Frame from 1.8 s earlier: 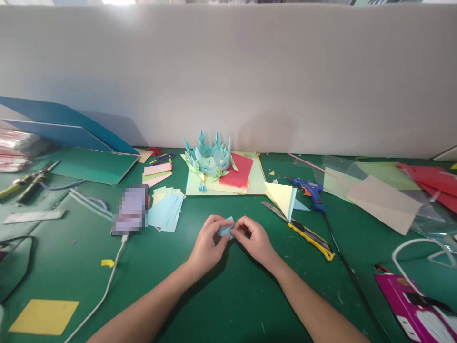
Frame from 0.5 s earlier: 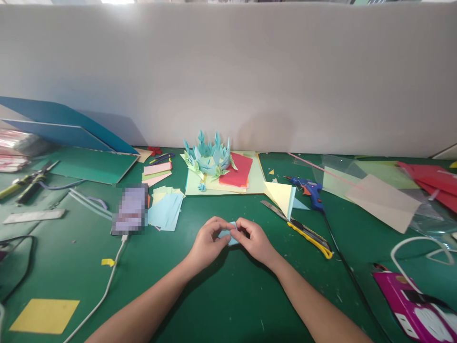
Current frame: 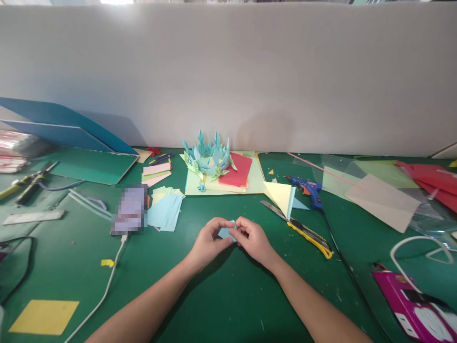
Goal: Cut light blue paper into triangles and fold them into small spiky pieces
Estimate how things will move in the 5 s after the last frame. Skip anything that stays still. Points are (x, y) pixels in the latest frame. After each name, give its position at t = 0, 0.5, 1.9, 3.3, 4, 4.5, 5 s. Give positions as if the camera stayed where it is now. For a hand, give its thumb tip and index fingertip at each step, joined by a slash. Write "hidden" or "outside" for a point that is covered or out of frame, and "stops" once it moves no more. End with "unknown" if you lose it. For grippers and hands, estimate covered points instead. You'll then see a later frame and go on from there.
light blue folded paper piece: (227, 232) (226, 228) (227, 233) (227, 221) (228, 217) (228, 218) (230, 221)
right hand: (228, 230)/(238, 235) (228, 231)/(232, 233) (227, 232)/(233, 236) (232, 226)/(229, 219) (235, 224)/(230, 218) (237, 223)/(231, 223) (241, 220)/(240, 225)

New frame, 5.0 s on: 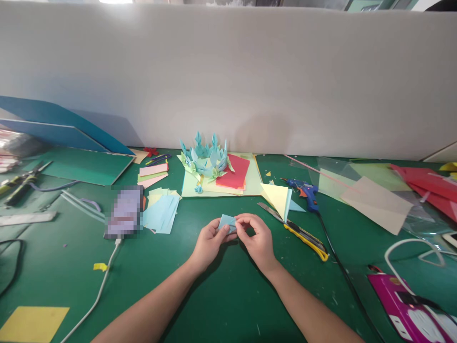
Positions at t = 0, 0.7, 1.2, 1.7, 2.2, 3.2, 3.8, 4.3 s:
left hand: (234, 224)/(234, 224) (235, 227)/(233, 228) (236, 228)/(233, 230) (235, 227)/(232, 229) (231, 224)/(230, 227) (232, 224)/(231, 227) (232, 225)/(229, 230) (233, 226)/(228, 234)
right hand: (238, 223)/(236, 228) (237, 225)/(237, 231) (237, 227)/(238, 232) (235, 224)/(235, 226) (232, 228)/(234, 226) stops

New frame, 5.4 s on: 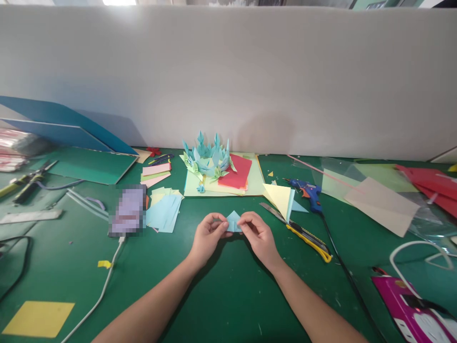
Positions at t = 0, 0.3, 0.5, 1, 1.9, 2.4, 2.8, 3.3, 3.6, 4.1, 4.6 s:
light blue folded paper piece: (233, 222) (231, 223) (232, 223) (231, 228) (231, 226) (234, 232) (235, 233) (236, 234) (236, 236) (239, 234) (232, 224)
left hand: (232, 222)/(225, 221) (230, 222)/(228, 221) (227, 221)/(228, 221) (223, 223)/(230, 220) (231, 228)/(231, 219) (234, 230)/(236, 223) (234, 231)/(238, 223) (235, 232)/(238, 223) (236, 229)/(236, 225) (238, 232)/(234, 225) (234, 223)/(225, 227)
right hand: (242, 222)/(238, 227) (238, 228)/(230, 225) (236, 229)/(229, 225) (231, 233)/(228, 229) (234, 229)/(230, 226) (236, 224)/(236, 231) (237, 223)/(237, 231) (237, 224)/(238, 231) (236, 223)/(238, 226) (235, 225)/(238, 233) (237, 225)/(238, 215)

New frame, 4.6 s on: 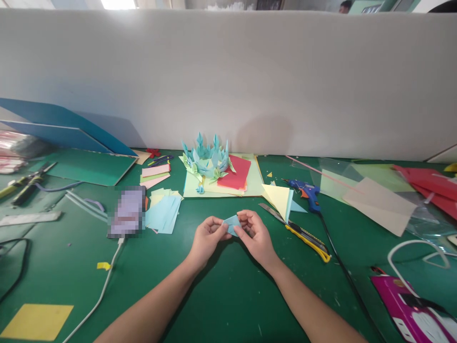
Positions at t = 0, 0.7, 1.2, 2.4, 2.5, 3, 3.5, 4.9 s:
left hand: (233, 224)/(225, 228) (232, 222)/(225, 228) (232, 223)/(232, 228) (238, 228)/(237, 229) (238, 229)/(237, 229) (237, 231)/(231, 224) (233, 227)/(230, 228) (231, 228)/(221, 223)
right hand: (236, 226)/(238, 216) (234, 230)/(229, 232) (234, 230)/(229, 231) (237, 227)/(238, 230) (237, 227)/(239, 228) (234, 228)/(236, 229) (236, 225)/(236, 230) (232, 236)/(236, 233)

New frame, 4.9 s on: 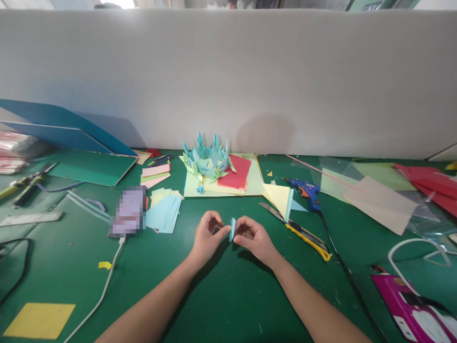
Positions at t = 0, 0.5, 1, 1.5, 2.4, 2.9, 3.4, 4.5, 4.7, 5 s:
light blue folded paper piece: (233, 230) (228, 222) (228, 222) (229, 223) (227, 225) (226, 225) (226, 223) (229, 231) stops
left hand: (231, 227)/(221, 223) (234, 225)/(230, 223) (230, 221)/(230, 220) (231, 222)/(230, 221) (233, 226)/(229, 224) (233, 224)/(227, 223) (229, 222)/(224, 220) (232, 224)/(227, 222) (232, 224)/(229, 222) (239, 238)/(234, 220)
right hand: (232, 235)/(236, 232) (235, 228)/(232, 230) (232, 230)/(232, 228) (236, 224)/(236, 229) (234, 226)/(238, 230) (233, 228)/(238, 225) (236, 229)/(237, 221) (231, 235)/(224, 235) (231, 235)/(226, 237) (233, 229)/(231, 233)

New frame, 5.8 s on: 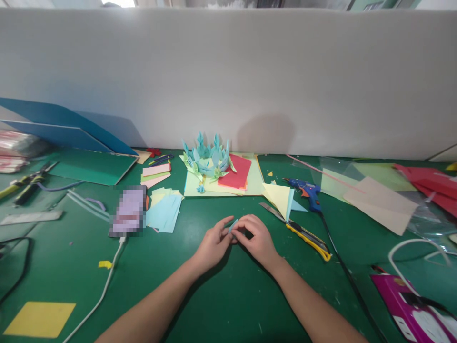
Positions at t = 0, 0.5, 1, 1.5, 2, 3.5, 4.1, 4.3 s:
left hand: (237, 235)/(235, 220) (239, 235)/(237, 221) (232, 227)/(229, 215) (232, 223)/(234, 222) (236, 225)/(236, 222) (235, 225)/(221, 220) (229, 226)/(223, 220) (229, 226)/(223, 219)
right hand: (232, 229)/(233, 234) (235, 228)/(237, 220) (239, 224)/(238, 219) (235, 228)/(232, 229) (236, 225)/(235, 229) (236, 226)/(239, 228) (236, 231)/(238, 233) (235, 232)/(238, 233)

